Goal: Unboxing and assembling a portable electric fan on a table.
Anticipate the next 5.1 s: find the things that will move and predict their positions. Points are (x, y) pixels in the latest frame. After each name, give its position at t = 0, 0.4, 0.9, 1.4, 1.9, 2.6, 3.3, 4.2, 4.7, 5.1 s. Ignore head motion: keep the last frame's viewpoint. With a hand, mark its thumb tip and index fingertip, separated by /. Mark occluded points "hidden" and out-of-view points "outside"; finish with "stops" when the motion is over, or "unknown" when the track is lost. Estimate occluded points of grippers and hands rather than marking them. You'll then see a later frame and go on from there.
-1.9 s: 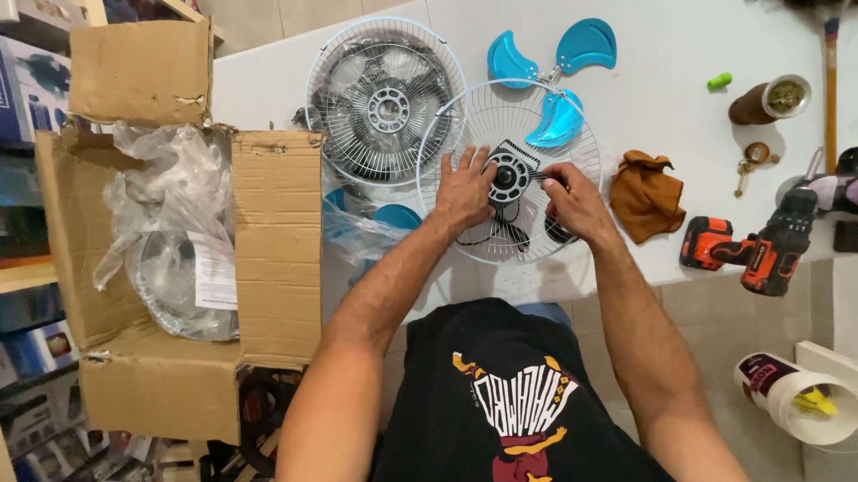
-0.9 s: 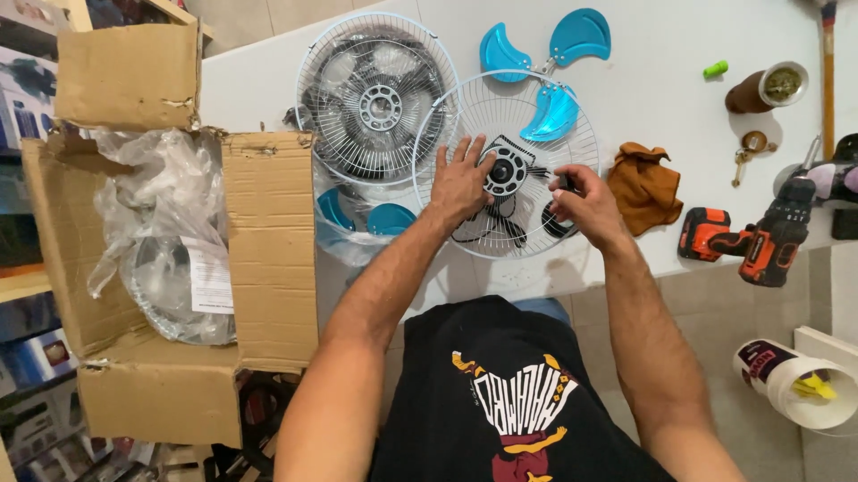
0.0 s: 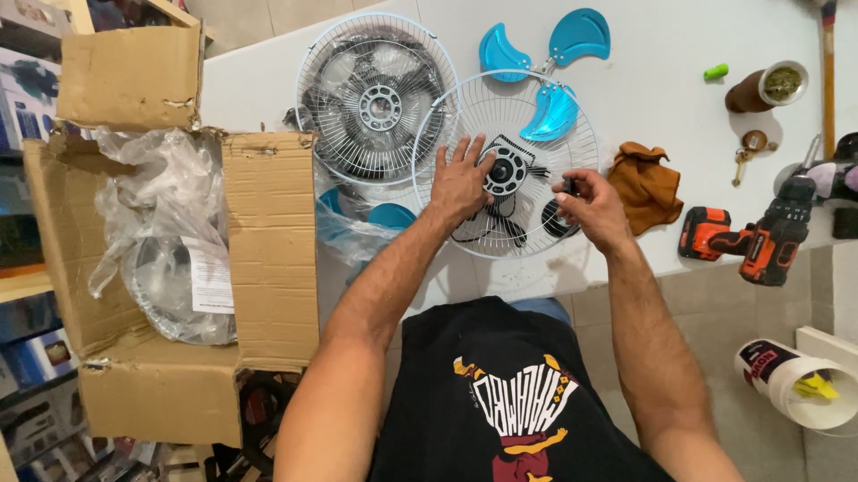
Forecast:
black plastic locking nut: (568, 186) (566, 186) (568, 186) (565, 186) (531, 177) (506, 167) (499, 172) stops
right hand: (557, 197)/(565, 175) (555, 198)/(564, 175) (555, 198)/(563, 175) (552, 199)/(561, 175) (526, 194)/(528, 148) (530, 173)/(520, 147) (510, 186)/(493, 160) (503, 182)/(513, 169) (498, 181)/(512, 166) (513, 176)/(493, 164)

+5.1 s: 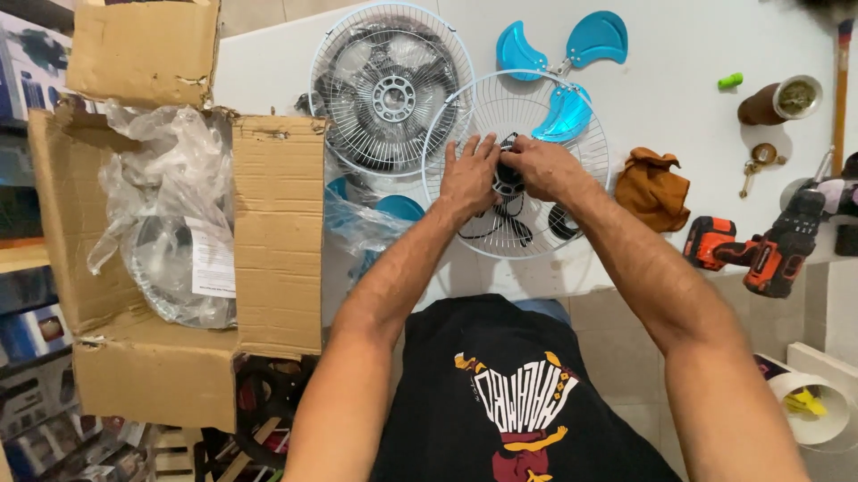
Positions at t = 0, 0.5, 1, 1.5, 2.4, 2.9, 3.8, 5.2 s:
left hand: (498, 204)/(497, 147) (434, 170)/(418, 143) (433, 169)/(429, 143) (431, 166)/(428, 139) (507, 209)/(500, 153) (505, 206)/(499, 152) (504, 209)/(498, 152) (503, 206)/(492, 149)
right hand: (523, 173)/(503, 160) (609, 163)/(621, 148) (617, 155)/(618, 143) (519, 185)/(505, 164) (510, 185)/(516, 162) (507, 182)/(535, 175) (504, 187)/(531, 165) (511, 181)/(498, 167)

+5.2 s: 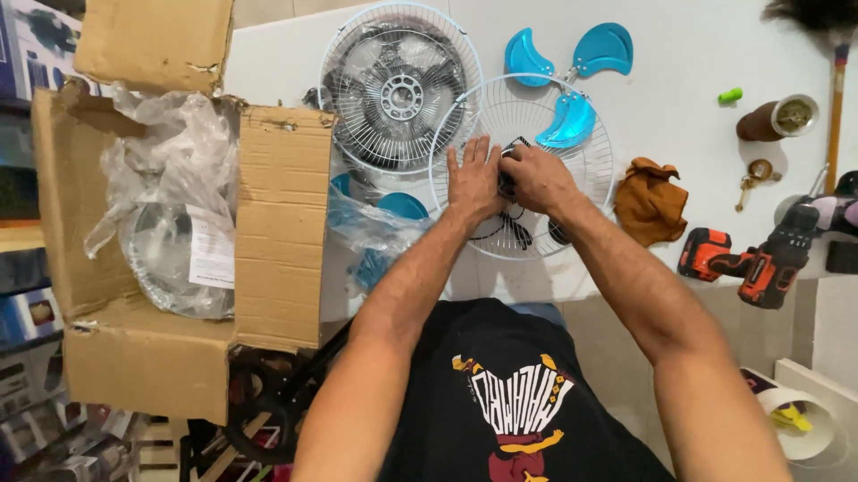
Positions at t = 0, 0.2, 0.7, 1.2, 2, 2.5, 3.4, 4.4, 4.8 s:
black plastic locking nut: (509, 174) (524, 165) (550, 181) (517, 169) stops
left hand: (507, 208)/(499, 151) (511, 207)/(499, 143) (517, 206)/(513, 156) (512, 202)/(504, 140) (494, 206)/(464, 142) (466, 231)/(430, 175) (470, 232)/(434, 177) (483, 236)/(464, 188) (493, 239)/(489, 201)
right hand: (515, 183)/(503, 169) (524, 179)/(511, 140) (564, 203)/(552, 154) (534, 182)/(517, 156) (520, 186)/(518, 162) (524, 189)/(520, 159) (524, 191)/(512, 161) (505, 177)/(538, 182) (510, 184)/(546, 185)

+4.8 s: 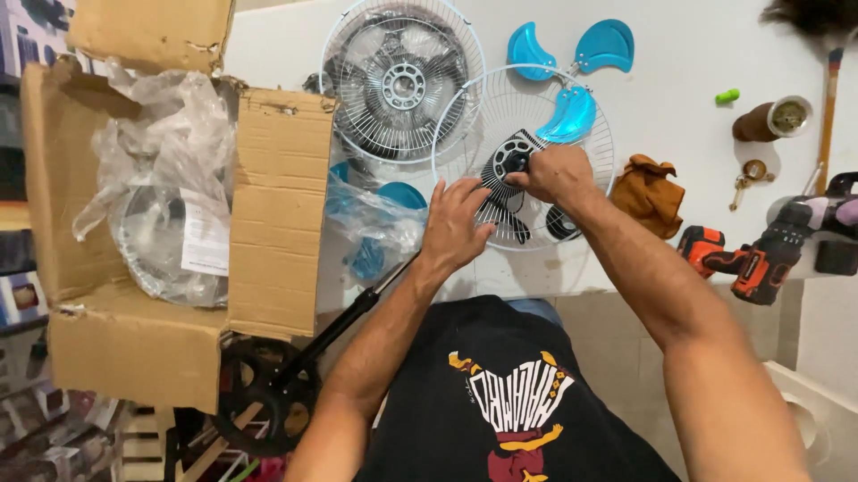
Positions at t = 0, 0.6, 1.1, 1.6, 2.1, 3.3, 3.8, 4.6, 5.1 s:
left hand: (492, 229)/(489, 191) (500, 199)/(501, 152) (503, 213)/(505, 154) (500, 204)/(505, 150) (500, 205)/(501, 145) (501, 205)/(499, 146) (505, 202)/(515, 142) stops
right hand: (509, 176)/(545, 178) (518, 182)/(517, 154) (520, 182)/(518, 154) (517, 184)/(521, 158) (503, 176)/(532, 171) (551, 181)/(562, 155) (518, 192)/(530, 151) (524, 194)/(530, 151) (522, 195)/(523, 151)

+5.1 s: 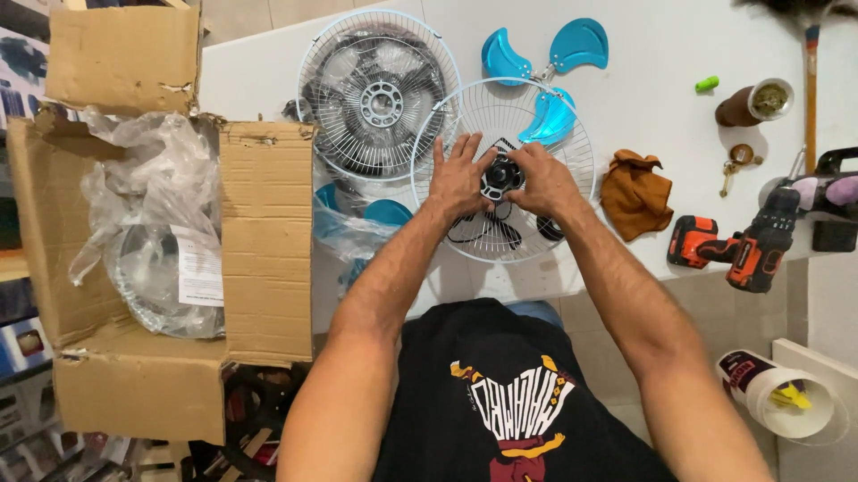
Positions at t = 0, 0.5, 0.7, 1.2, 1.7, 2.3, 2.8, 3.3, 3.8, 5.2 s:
right hand: (509, 199)/(507, 155) (506, 193)/(493, 162) (509, 190)/(493, 164) (499, 186)/(504, 166) (496, 185)/(516, 176) (506, 194)/(489, 153) (522, 195)/(525, 155) (512, 194)/(518, 158) (489, 169)/(511, 169) (497, 194)/(501, 162)

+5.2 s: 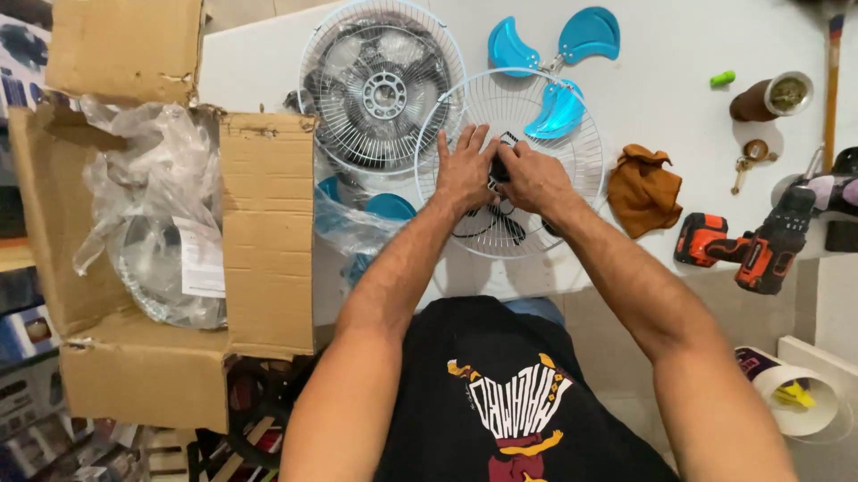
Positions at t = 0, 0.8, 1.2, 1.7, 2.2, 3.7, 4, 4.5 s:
left hand: (496, 205)/(497, 141) (496, 200)/(496, 140) (496, 203)/(496, 141) (495, 202)/(497, 140) (494, 195)/(497, 139) (422, 194)/(411, 180) (479, 198)/(471, 166) (498, 199)/(499, 146)
right hand: (501, 189)/(505, 156) (498, 183)/(516, 159) (494, 183)/(510, 154) (492, 170)/(521, 163) (494, 166)/(521, 165) (505, 184)/(505, 151) (502, 183)/(506, 159) (494, 181)/(512, 160)

